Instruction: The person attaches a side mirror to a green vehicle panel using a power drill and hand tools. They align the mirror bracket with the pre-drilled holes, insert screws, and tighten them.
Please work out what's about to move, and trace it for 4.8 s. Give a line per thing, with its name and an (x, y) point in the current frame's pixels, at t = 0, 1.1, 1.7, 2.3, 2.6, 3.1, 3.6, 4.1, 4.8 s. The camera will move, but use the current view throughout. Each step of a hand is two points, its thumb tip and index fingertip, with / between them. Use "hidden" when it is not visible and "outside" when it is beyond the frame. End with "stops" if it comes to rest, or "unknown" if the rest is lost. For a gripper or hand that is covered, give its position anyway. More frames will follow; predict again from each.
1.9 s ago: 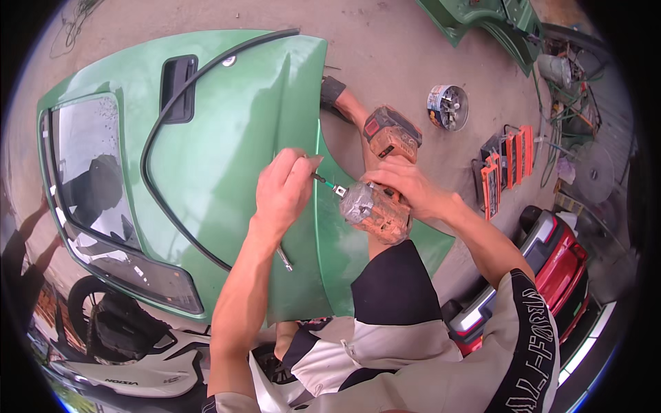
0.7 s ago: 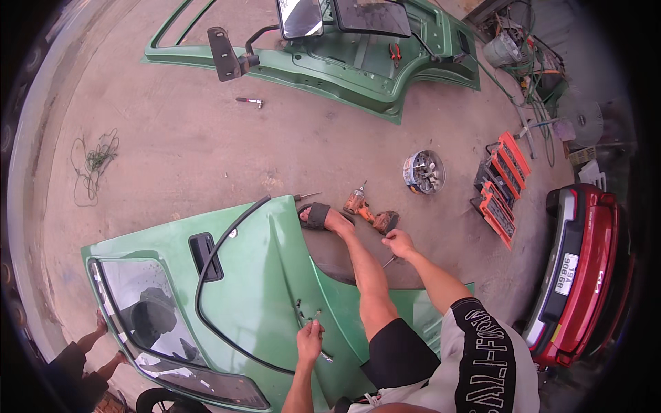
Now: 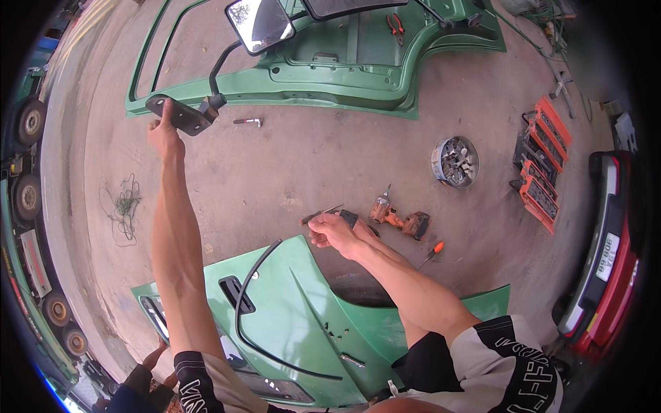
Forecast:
black side mirror assembly with arm and bracket: (253, 33) (272, 129) (292, 276) (289, 389) (294, 398) (330, 369) (331, 360) (325, 347) (326, 347)
left hand: (167, 101)/(166, 118) (214, 322)/(210, 293) outside outside (366, 395)/(364, 390) (341, 395)/(341, 390) (336, 389)/(341, 384) (330, 383)/(336, 376) (329, 381)/(339, 376)
right hand: (309, 224)/(308, 230) (322, 74)/(301, 77) (282, 271)/(278, 273) outside outside unknown

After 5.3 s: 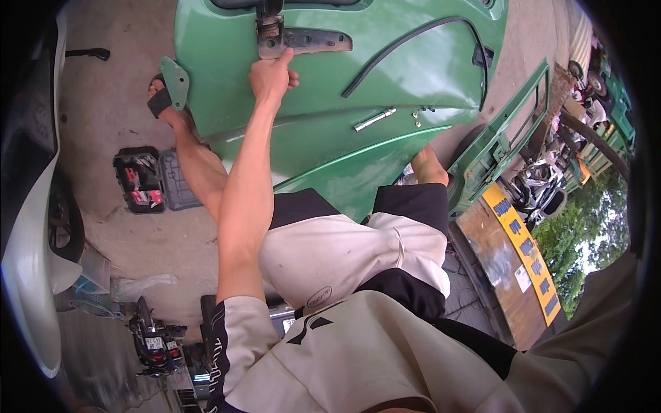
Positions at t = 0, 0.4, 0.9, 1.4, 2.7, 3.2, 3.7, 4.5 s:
black side mirror assembly with arm and bracket: (274, 33) (269, 31) (267, 32) (259, 29) outside (251, 31) (244, 30) (253, 27)
left hand: (292, 49)/(293, 69) (286, 50)/(288, 66) (287, 50)/(288, 66) (283, 52)/(287, 69) (265, 59)/(268, 78) (281, 56)/(285, 74) (272, 55)/(275, 72) (289, 54)/(285, 46)

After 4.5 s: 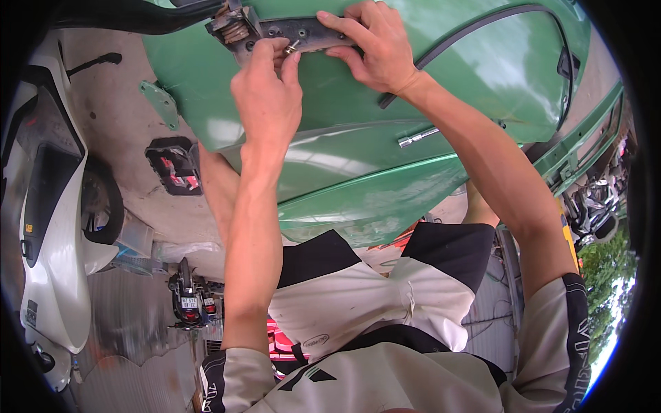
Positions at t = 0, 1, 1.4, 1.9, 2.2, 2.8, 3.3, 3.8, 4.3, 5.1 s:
black side mirror assembly with arm and bracket: (232, 26) (228, 20) (221, 24) (229, 20) (220, 22) (222, 23) (226, 17) (220, 15) (178, 12) outside
silver screw with washer: (292, 47) (299, 35) (292, 33) (295, 33) (288, 34) (294, 35) (289, 35) (277, 42) (272, 37) hidden
left hand: (293, 55)/(286, 42) (307, 40)/(296, 31) (294, 41)/(290, 28) (303, 37)/(286, 22) (292, 36)/(275, 29) (303, 40)/(274, 24) (297, 35)/(279, 29) (282, 43)/(268, 45) (278, 32)/(258, 41) (235, 31)/(217, 42)
right hand: (337, 51)/(327, 13) (336, 51)/(327, 13) (326, 52)/(318, 21) (326, 53)/(319, 22) (317, 54)/(304, 24) (325, 53)/(318, 21) (317, 57)/(311, 24) (314, 59)/(311, 25) (393, 187)/(394, 179) (446, 140)/(455, 146)

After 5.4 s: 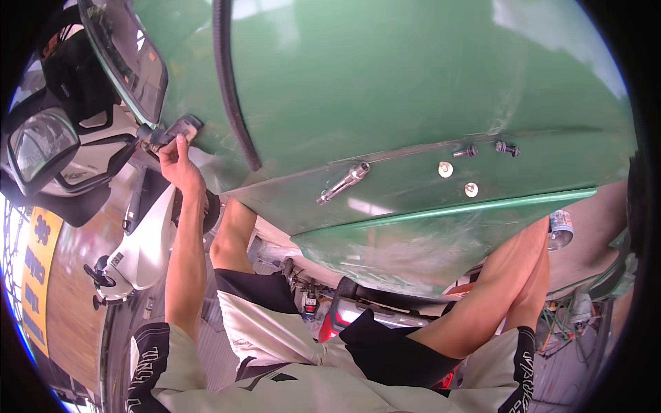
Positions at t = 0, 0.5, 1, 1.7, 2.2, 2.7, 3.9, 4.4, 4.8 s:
orange cordless impact drill: hidden hidden (114, 242) (180, 151) (186, 147) (186, 148) (169, 142) (180, 139) (185, 133)
black side mirror assembly with arm and bracket: (119, 150) (137, 144) (145, 149) (150, 154) (152, 153) (154, 154) (150, 144) stops
left hand: (179, 136)/(181, 140) (201, 119)/(200, 123) (208, 113)/(205, 119) (207, 116)/(197, 121) (205, 115)/(195, 121) (206, 114)/(197, 122) (206, 115)/(188, 123) (209, 117)/(188, 123) (209, 118)/(195, 127)

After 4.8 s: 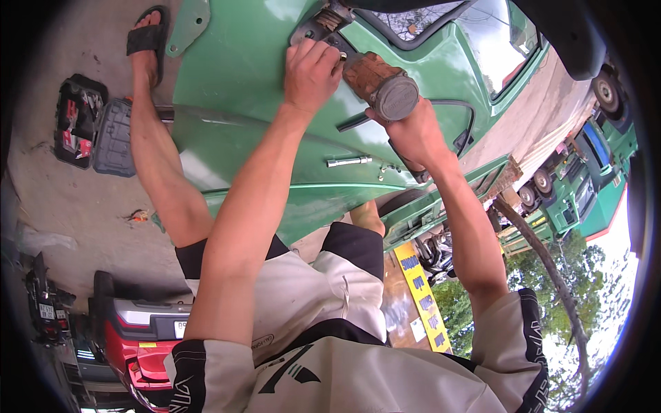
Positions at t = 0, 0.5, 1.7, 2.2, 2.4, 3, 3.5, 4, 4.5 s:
orange cordless impact drill: (387, 98) (388, 95) (410, 147) (420, 147) (428, 150) stops
silver screw with washer: hidden hidden (394, 175) (386, 169) (382, 164) (361, 142) (364, 75) (360, 69) (355, 64)
left hand: (336, 63)/(335, 59) (333, 64)/(337, 55) (376, 135)/(371, 125) (373, 166)/(376, 159) (379, 173)/(376, 169) (349, 126)/(344, 140) (304, 81)/(305, 85) (301, 72)/(300, 75) (326, 142)/(321, 139)
right hand: (373, 113)/(380, 95) (383, 109)/(381, 98) (412, 157)/(419, 144) (423, 149)/(432, 142) (399, 180)/(403, 178) (344, 147)/(354, 134) (360, 79)/(368, 75) (357, 75)/(365, 75) (345, 69)/(354, 67)

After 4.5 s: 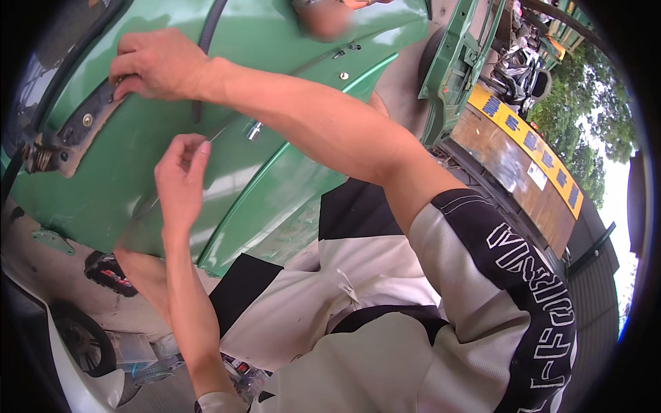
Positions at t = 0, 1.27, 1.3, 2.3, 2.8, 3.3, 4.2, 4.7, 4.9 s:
orange cordless impact drill: (333, 12) (333, 12) (333, 12) (333, 12) (333, 12) (333, 12) (353, 61) (209, 41) (212, 28)
silver screw with washer: (344, 75) (63, 166) (65, 162) (65, 159) (67, 160) (69, 153) (63, 167) stops
left hand: (203, 144)/(202, 141) (66, 170)/(62, 170) (68, 166)/(62, 168) (71, 163)/(64, 159) (74, 159)/(60, 162) (75, 155)/(55, 166) outside/(289, 4) (128, 75)/(140, 58) (130, 68)/(140, 49)
right hand: (119, 97)/(122, 82) (129, 83)/(125, 73) (129, 84)/(123, 74) (129, 84)/(127, 76) (126, 83)/(127, 74) (125, 82)/(126, 65) (361, 71)/(319, 29) (211, 86)/(209, 57) (210, 66)/(199, 43)

